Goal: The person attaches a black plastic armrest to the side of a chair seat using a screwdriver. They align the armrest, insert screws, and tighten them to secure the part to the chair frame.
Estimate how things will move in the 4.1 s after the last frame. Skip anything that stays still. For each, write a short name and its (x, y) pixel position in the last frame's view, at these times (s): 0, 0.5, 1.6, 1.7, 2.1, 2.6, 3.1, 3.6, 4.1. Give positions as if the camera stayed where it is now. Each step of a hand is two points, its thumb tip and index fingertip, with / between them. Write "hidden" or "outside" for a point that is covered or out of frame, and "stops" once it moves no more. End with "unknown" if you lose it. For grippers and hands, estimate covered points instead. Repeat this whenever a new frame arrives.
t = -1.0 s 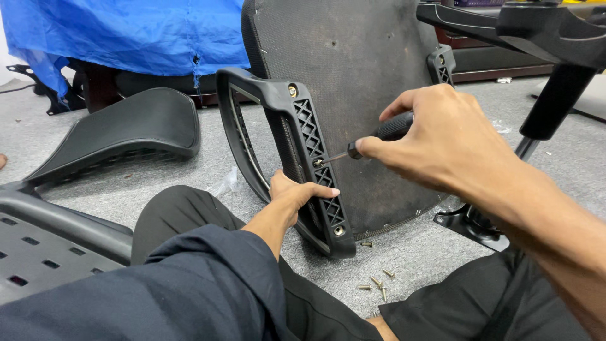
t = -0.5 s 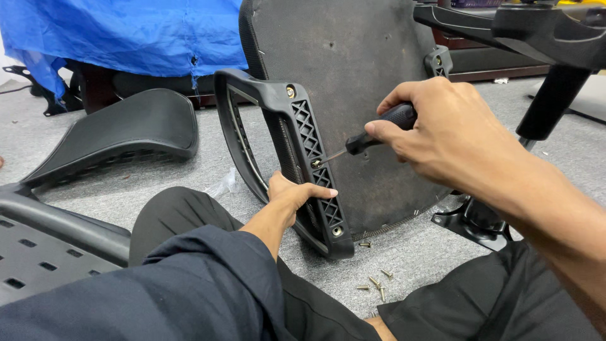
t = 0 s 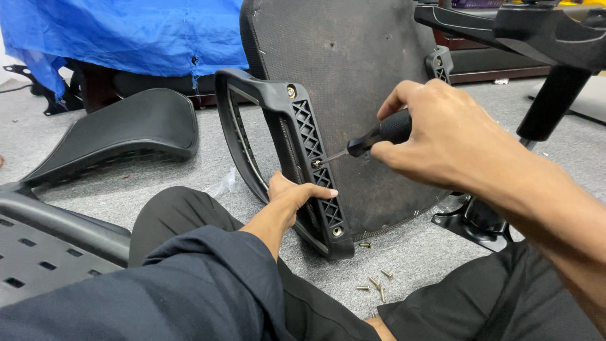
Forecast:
black-handled screwdriver: (371, 138) (369, 135) (373, 149) (373, 149) (373, 147) (369, 140) (372, 143) (377, 160) (376, 159)
right hand: (382, 143)/(397, 116) (371, 135)/(405, 126) (374, 128)/(393, 130) (376, 122)/(394, 130) (370, 124)/(380, 131) (382, 131)/(392, 120) (370, 165)/(393, 117) (377, 143)/(401, 170) (390, 181)/(397, 151)

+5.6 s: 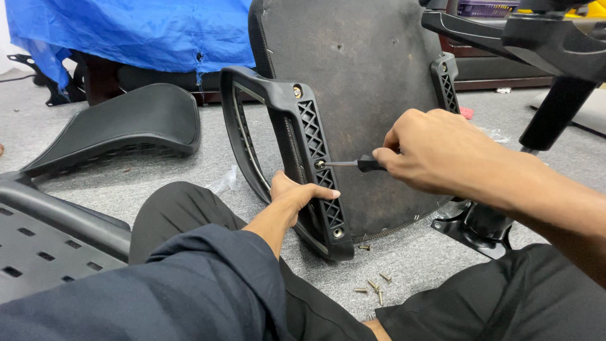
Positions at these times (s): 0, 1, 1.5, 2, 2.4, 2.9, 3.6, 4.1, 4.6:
black-handled screwdriver: (375, 163) (385, 178) (379, 165) (378, 177) (383, 173) (383, 181) (381, 170) (384, 172) (386, 176)
right hand: (380, 154)/(396, 160) (389, 164)/(394, 185) (389, 174)/(394, 156) (377, 175)/(386, 193) (392, 158)/(377, 185) (389, 190)/(383, 181) (391, 183)/(388, 162) (389, 159)/(382, 180) (397, 187)/(393, 175)

